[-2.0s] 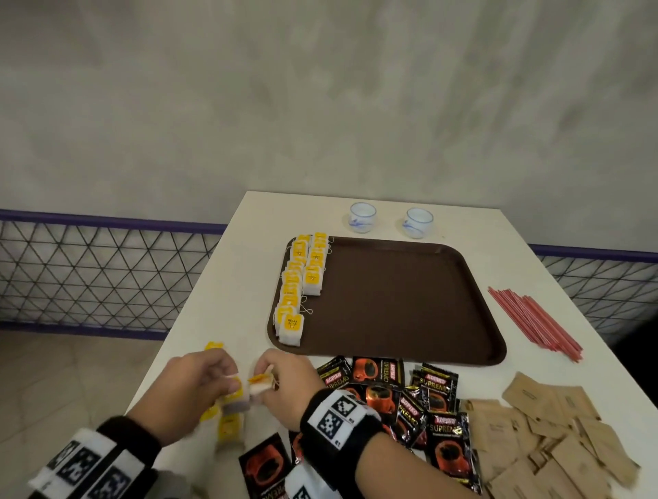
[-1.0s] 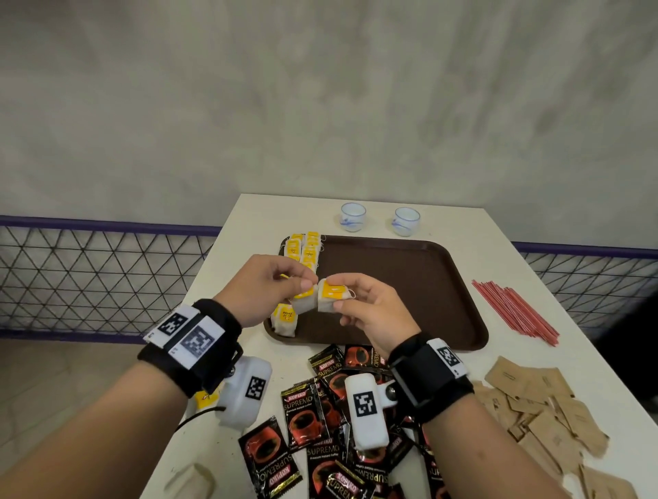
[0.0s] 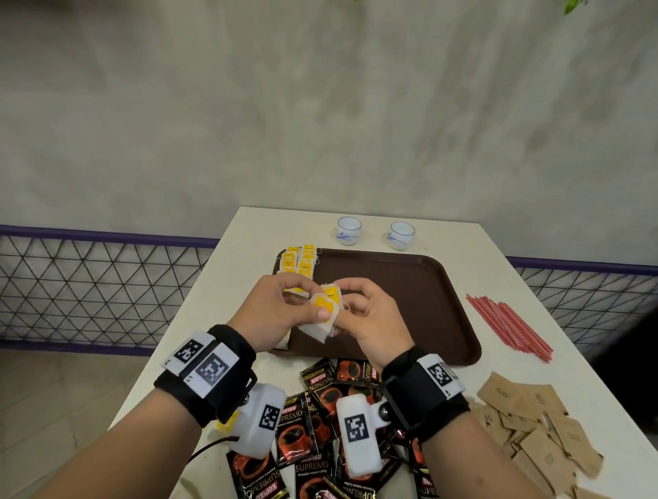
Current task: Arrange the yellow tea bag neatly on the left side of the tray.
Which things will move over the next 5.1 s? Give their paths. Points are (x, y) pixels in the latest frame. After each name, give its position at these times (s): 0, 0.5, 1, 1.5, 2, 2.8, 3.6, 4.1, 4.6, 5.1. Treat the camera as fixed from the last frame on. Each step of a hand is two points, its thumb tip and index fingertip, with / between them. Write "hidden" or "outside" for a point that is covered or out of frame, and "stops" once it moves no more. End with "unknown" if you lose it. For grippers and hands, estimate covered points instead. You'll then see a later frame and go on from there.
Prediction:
yellow tea bag: (320, 317) (309, 318) (305, 314) (311, 308) (314, 317) (309, 315) (301, 307) (303, 309) (305, 319) (301, 323)
yellow tea bag: (332, 296) (320, 295) (336, 291) (329, 285) (326, 284) (319, 293) (307, 289) (302, 290) stops
left hand: (327, 313)/(323, 298) (317, 316)/(312, 284) (311, 311)/(310, 293) (320, 309)/(315, 285) (323, 320)/(313, 294) (318, 317)/(313, 313) (302, 312)/(295, 293) (308, 321)/(301, 306) (313, 330)/(305, 320) (299, 308)/(295, 301)
right hand: (325, 312)/(333, 288) (331, 307)/(326, 295) (343, 304)/(337, 287) (326, 301)/(326, 287) (327, 294)/(328, 289) (312, 310)/(313, 292) (302, 305)/(303, 285) (315, 304)/(316, 289) (305, 316)/(310, 300) (307, 311)/(306, 300)

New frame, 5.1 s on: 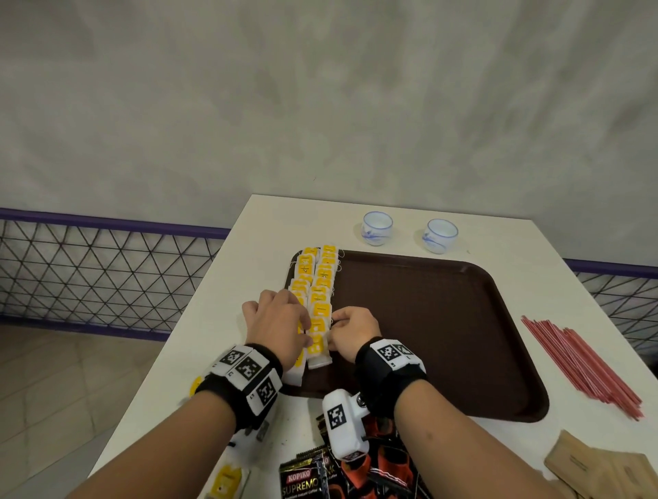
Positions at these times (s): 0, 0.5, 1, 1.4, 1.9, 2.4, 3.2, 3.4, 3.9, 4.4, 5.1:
yellow tea bag: (226, 483) (226, 483) (226, 483) (226, 483) (227, 474) (283, 397) (318, 348) (318, 348) (317, 344) (316, 339) hidden
yellow tea bag: hidden hidden hidden (183, 470) (189, 476) (187, 475) (192, 470) (188, 478) (273, 387) (324, 366) (317, 360)
left hand: (316, 334)/(311, 325) (315, 335)/(310, 328) (318, 321)/(318, 313) (186, 349)/(188, 336) (201, 450)/(197, 437) (191, 482)/(185, 450) (191, 481)/(185, 465) (200, 478)/(185, 475) (275, 383)/(274, 385) (221, 422)/(214, 393) (223, 399)/(214, 406)
right hand: (326, 333)/(324, 318) (327, 338)/(325, 322) (325, 339)/(326, 320) (245, 416)/(245, 379) (225, 480)/(241, 440) (273, 406)/(271, 400) (328, 347)/(321, 329) (325, 343)/(329, 319) (274, 383)/(278, 370) (325, 362)/(321, 355) (322, 352)/(315, 339)

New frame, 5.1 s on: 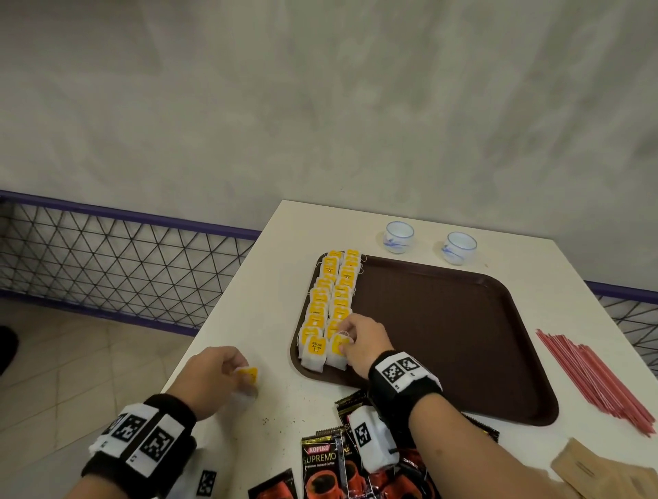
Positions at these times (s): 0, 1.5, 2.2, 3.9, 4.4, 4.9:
yellow tea bag: (338, 350) (336, 333) (336, 333) hidden hidden hidden
yellow tea bag: (248, 378) (337, 356) stops
yellow tea bag: (231, 369) (231, 369) (226, 378) (394, 351) (387, 298) (380, 267)
yellow tea bag: hidden hidden hidden (228, 469) (264, 384) (230, 371)
left hand: (254, 375)/(247, 379) (209, 362)/(202, 354) (236, 388)/(234, 370) (212, 465)/(205, 454) (282, 408)/(254, 394) (231, 348)/(251, 356)
right hand: (343, 343)/(337, 331) (337, 367)/(338, 337) (342, 348)/(351, 314) (396, 361)/(393, 349) (390, 302)/(393, 298) (386, 272)/(387, 265)

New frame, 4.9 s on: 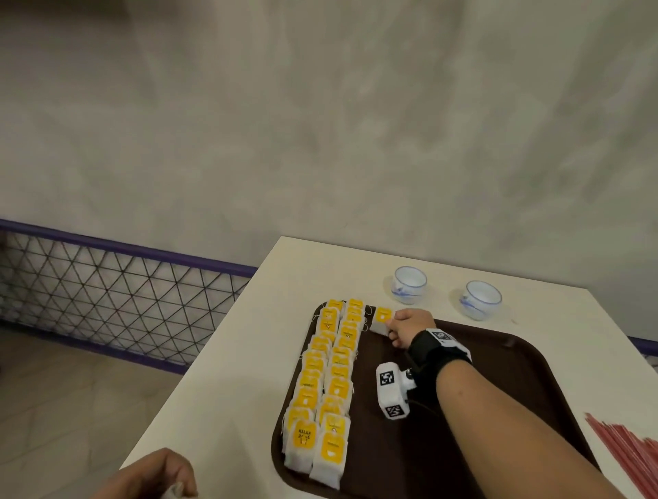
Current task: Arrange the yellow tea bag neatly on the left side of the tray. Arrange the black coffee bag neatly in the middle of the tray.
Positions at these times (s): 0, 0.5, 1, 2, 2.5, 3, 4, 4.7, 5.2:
yellow tea bag: (382, 320) (367, 311) (370, 305) stops
yellow tea bag: (177, 492) (195, 473) (298, 401) (369, 323) stops
left hand: (182, 455)/(210, 464) outside/(203, 476) (330, 406)/(317, 362) (283, 498)/(271, 399) (248, 413)/(244, 411) (263, 471)/(267, 417) outside outside unknown
right hand: (390, 327)/(391, 319) (379, 313)/(385, 310) (311, 412)/(303, 418) (365, 319)/(367, 319) (367, 319)/(376, 312) (370, 317)/(380, 309) outside outside unknown

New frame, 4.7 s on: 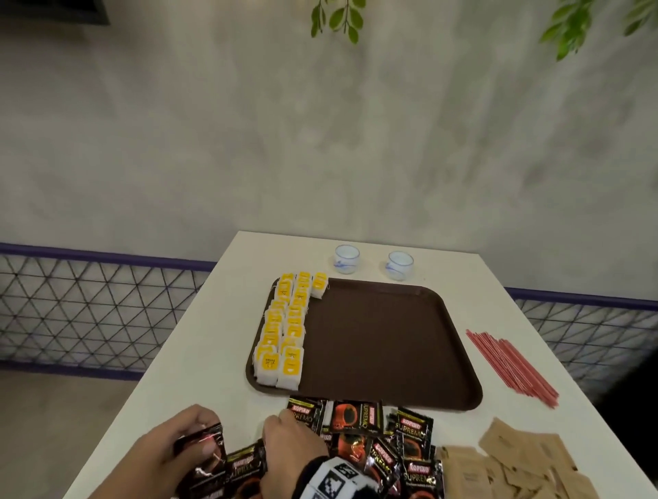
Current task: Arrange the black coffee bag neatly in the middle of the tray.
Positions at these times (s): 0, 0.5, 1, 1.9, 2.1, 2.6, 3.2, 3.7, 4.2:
black coffee bag: hidden hidden hidden (354, 361) (354, 361) (354, 361) (342, 400) (327, 446) (327, 446)
black coffee bag: (200, 456) hidden hidden hidden hidden hidden hidden (286, 376) (331, 374)

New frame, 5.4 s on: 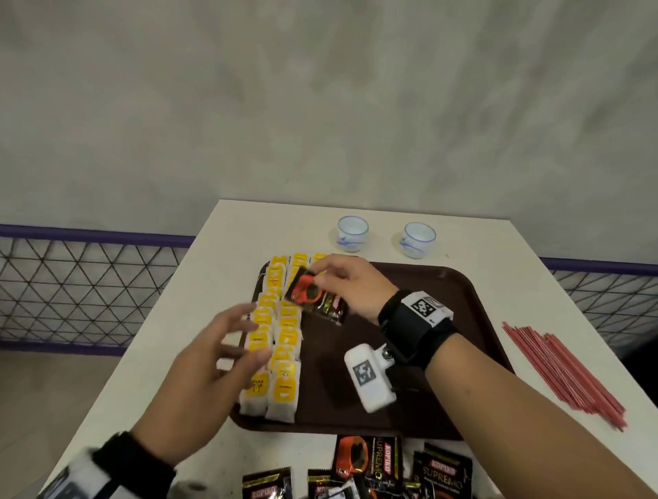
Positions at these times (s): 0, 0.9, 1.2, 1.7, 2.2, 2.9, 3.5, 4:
black coffee bag: (341, 491) hidden hidden hidden hidden hidden outside outside
black coffee bag: (316, 295) (350, 292) (339, 283) (342, 286) (347, 285) (344, 280) (344, 295) (344, 295)
black coffee bag: (267, 486) (267, 486) (267, 486) (267, 486) (267, 486) (267, 486) (266, 489) (259, 441)
left hand: (268, 350)/(267, 307) (277, 361)/(279, 349) (244, 380)/(249, 360) (244, 388)/(249, 366) (240, 395)/(245, 376) (235, 411)/(237, 382) outside/(269, 493) (256, 494)/outside
right hand: (315, 276)/(308, 271) (349, 274)/(358, 270) (341, 266)/(350, 260) (339, 271)/(368, 257) (345, 273)/(363, 266) (350, 255)/(369, 259) outside/(309, 484) outside/(335, 490)

